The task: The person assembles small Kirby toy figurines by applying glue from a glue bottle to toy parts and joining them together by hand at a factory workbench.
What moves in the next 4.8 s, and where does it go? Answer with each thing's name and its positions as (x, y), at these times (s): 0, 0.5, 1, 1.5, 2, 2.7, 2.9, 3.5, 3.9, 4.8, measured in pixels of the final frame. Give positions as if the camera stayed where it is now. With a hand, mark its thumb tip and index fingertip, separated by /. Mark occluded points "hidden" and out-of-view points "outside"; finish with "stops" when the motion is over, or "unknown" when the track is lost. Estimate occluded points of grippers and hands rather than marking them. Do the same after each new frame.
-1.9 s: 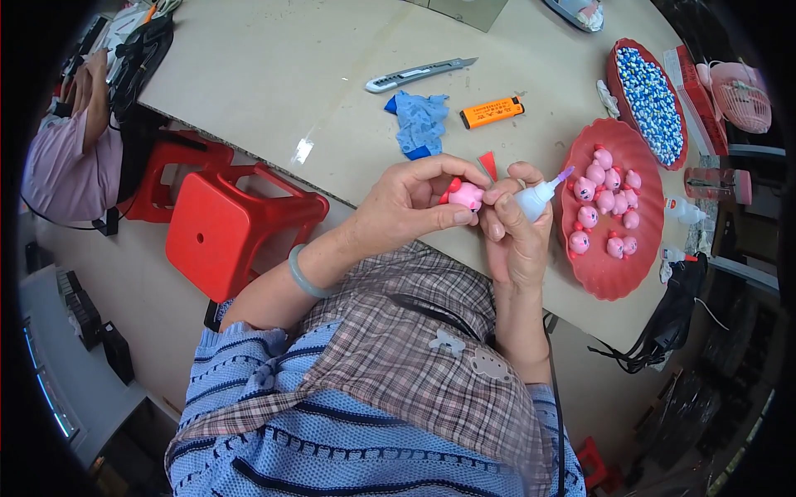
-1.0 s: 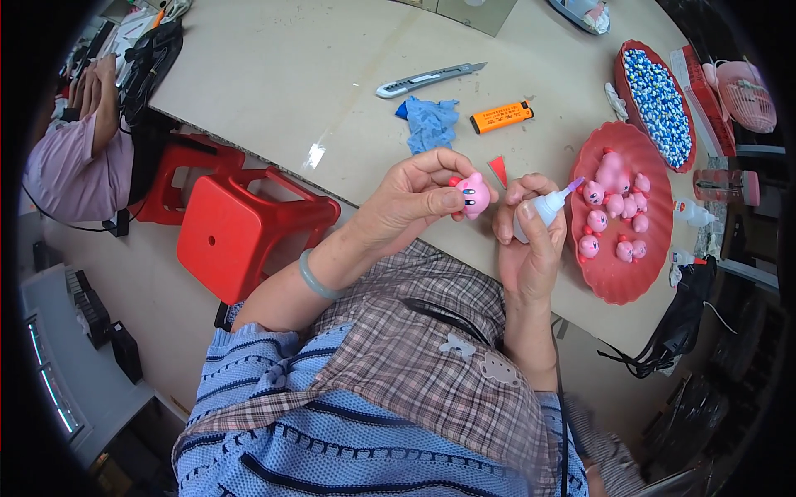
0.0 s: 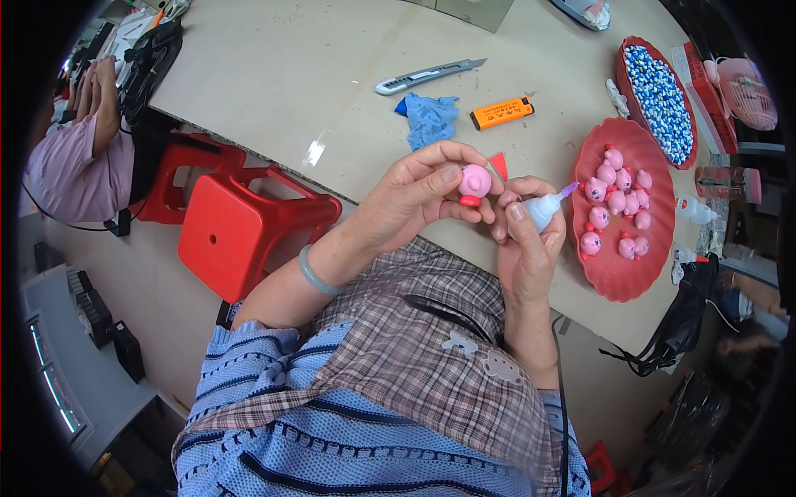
pink Kirby figurine: (474, 184) (475, 187) (479, 190) (482, 191) (470, 200) (471, 197) (472, 198) (468, 202) (469, 203) (475, 213)
glue bottle with purple nozzle: (542, 209) (543, 210) (525, 220) (523, 224) (517, 232) (516, 228) (516, 229) (515, 228) (523, 230) (555, 247)
left hand: (453, 166)/(483, 162) (453, 168)/(481, 165) (480, 212)/(496, 171) (479, 211)/(499, 171) (477, 225)/(491, 179) (484, 225)/(491, 181) (481, 226)/(490, 176) (476, 226)/(483, 178) (476, 228)/(480, 180) (485, 240)/(492, 190)
right hand: (513, 205)/(519, 181) (511, 207)/(516, 184) (485, 206)/(497, 194) (480, 207)/(498, 189) (470, 218)/(486, 200) (471, 215)/(495, 198) (470, 216)/(492, 195) (469, 218)/(488, 199) (486, 226)/(508, 194) (550, 255)/(583, 216)

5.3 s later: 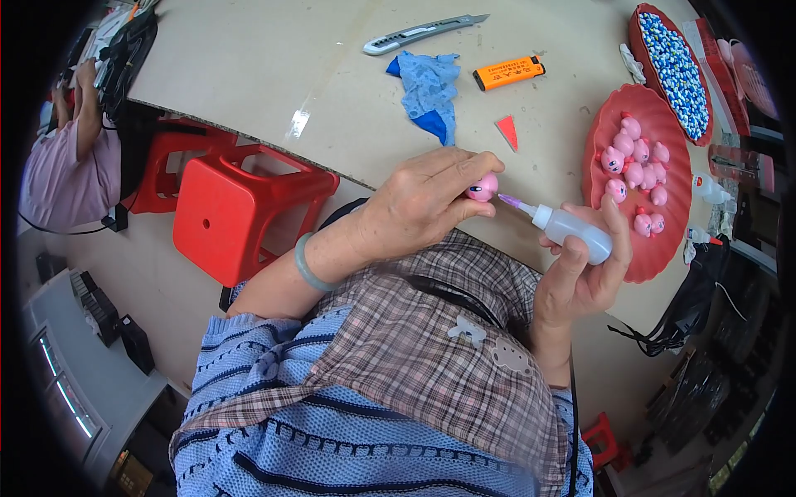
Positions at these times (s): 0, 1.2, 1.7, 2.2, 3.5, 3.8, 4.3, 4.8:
right hand: (570, 240)/(608, 197) (543, 240)/(591, 208) (541, 240)/(591, 208) (539, 239)/(589, 208) (554, 233)/(593, 202) (544, 237)/(587, 207) stops

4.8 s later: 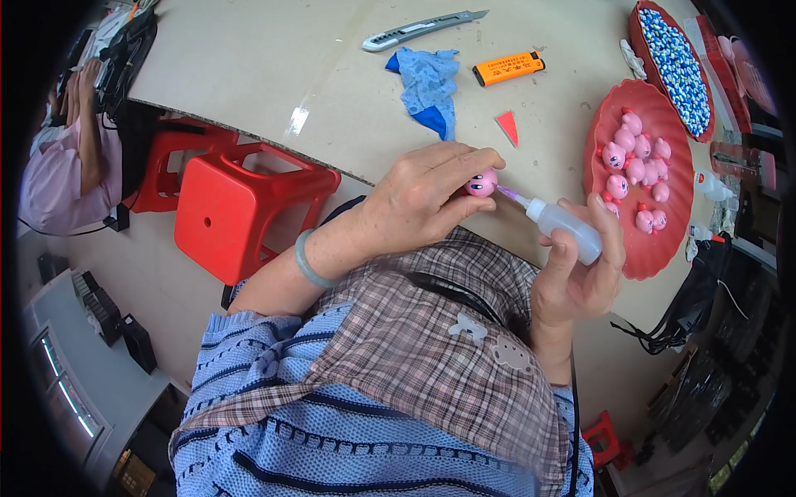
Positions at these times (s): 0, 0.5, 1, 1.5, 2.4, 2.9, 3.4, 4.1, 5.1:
pink Kirby figurine: (481, 181) (484, 181) (483, 179) (459, 175) (386, 156) (407, 158) (414, 156) (415, 161) (425, 156)
glue bottle with purple nozzle: (563, 227) (563, 227) (570, 225) (574, 192) (505, 148) (482, 165) (484, 153) (486, 156) (484, 191)
blue cloth rag: (427, 87) (427, 87) (427, 87) (427, 87) (424, 129) (427, 146) (427, 143) (430, 147) (443, 76)
left hand: (490, 205)/(501, 160) (491, 204)/(501, 160) (492, 202)/(500, 158) (475, 205)/(483, 150) (394, 171)/(393, 129) (412, 168)/(413, 128) (425, 177)/(421, 132) (424, 180)/(422, 138) (422, 174)/(435, 137)
right hand: (549, 228)/(590, 202) (559, 227)/(599, 194) (561, 224)/(597, 196) (542, 181)/(574, 169) (439, 142)/(449, 119) (423, 166)/(437, 149) (434, 158)/(449, 148) (428, 156)/(449, 158) (436, 173)/(457, 138)

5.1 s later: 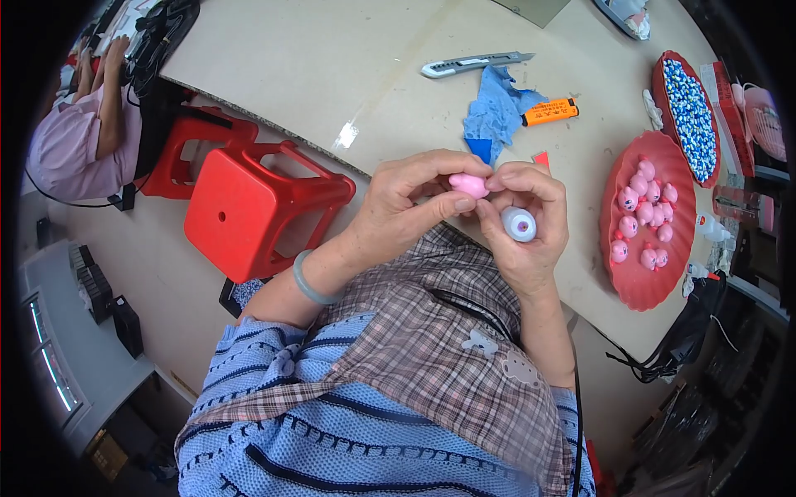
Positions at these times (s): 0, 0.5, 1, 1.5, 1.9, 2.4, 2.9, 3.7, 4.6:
pink Kirby figurine: (469, 186) (468, 194) (469, 191) (465, 187) (432, 170) (444, 176) (450, 175) (453, 183) (448, 174)
glue bottle with purple nozzle: (519, 224) (517, 232) (501, 242) (555, 216) (498, 165) (529, 193) (517, 195) (500, 227) (572, 199)
blue cloth rag: (496, 114) (496, 114) (496, 114) (496, 114) (489, 106) (460, 143) (456, 133) (452, 114) (452, 114)
left hand: (466, 202)/(480, 170) (472, 200)/(479, 176) (473, 200)/(481, 176) (464, 194)/(476, 168) (437, 183)/(445, 148) (449, 192)/(453, 156) (452, 190)/(458, 153) (454, 198)/(464, 163) (453, 189)/(461, 153)
right hand: (475, 203)/(502, 174) (471, 200)/(499, 184) (465, 206)/(489, 193) (507, 184)/(533, 173) (488, 161)/(492, 139) (478, 175)/(489, 171) (475, 175)/(487, 173) (459, 193)/(486, 169) (533, 174)/(546, 158)

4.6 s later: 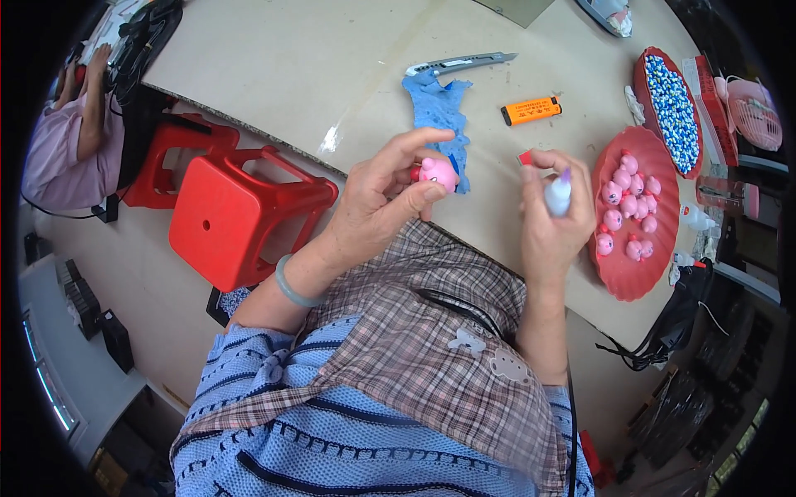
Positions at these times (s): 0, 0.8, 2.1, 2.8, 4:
pink Kirby figurine: (435, 175) (468, 190) (482, 200) (481, 208) (486, 210)
glue bottle with purple nozzle: (558, 195) (535, 178) (563, 216) (538, 232) (551, 223)
red triangular sanding piece: (526, 158) hidden (532, 200) (494, 215) (510, 203)
left hand: (441, 189)/(447, 153) (471, 206)/(485, 172) (479, 211)/(496, 175) (480, 209)/(498, 190) (485, 206)/(500, 197)
right hand: (519, 172)/(531, 156) (534, 177)/(535, 155) (524, 207)/(526, 190) (498, 218)/(508, 211) (514, 206)/(524, 202)

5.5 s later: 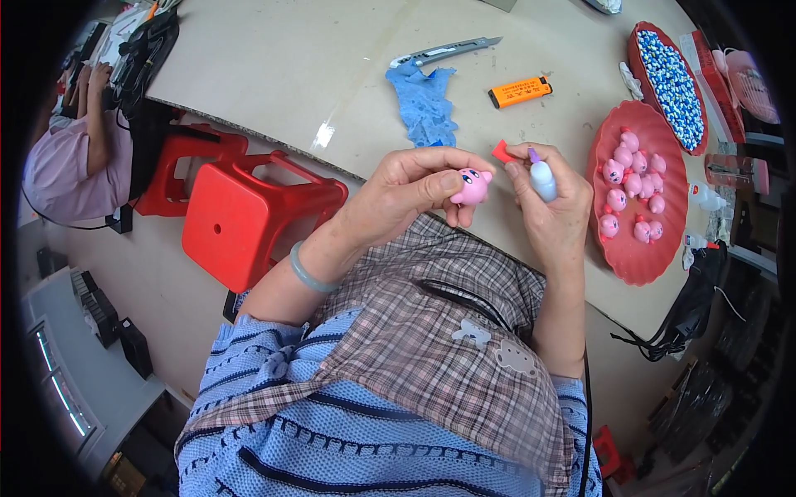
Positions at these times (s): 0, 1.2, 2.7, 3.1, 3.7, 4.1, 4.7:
pink Kirby figurine: (470, 186) (475, 185) (454, 177) (424, 172) (440, 46) (402, 4) (444, 156)
glue bottle with purple nozzle: (542, 179) (545, 207) (545, 189) (519, 141) (529, 34) (540, 48) (540, 48)
red triangular sanding piece: (502, 153) (495, 174) stops
silver utility knife: (443, 51) (443, 51) (443, 51) (443, 51) (465, 44) outside (553, 189)
left hand: (460, 176)/(489, 170) (479, 212)/(485, 156) (455, 195)/(468, 153) (428, 182)/(442, 143) (429, 53)/(435, 36) (403, 12)/outside (460, 176)/(466, 137)
right hand: (510, 165)/(518, 154) (498, 199)/(504, 179) (530, 188)/(535, 168) (504, 148)/(510, 120) (516, 38)/(530, 30) (526, 75)/(562, 54) (563, 176)/(541, 147)

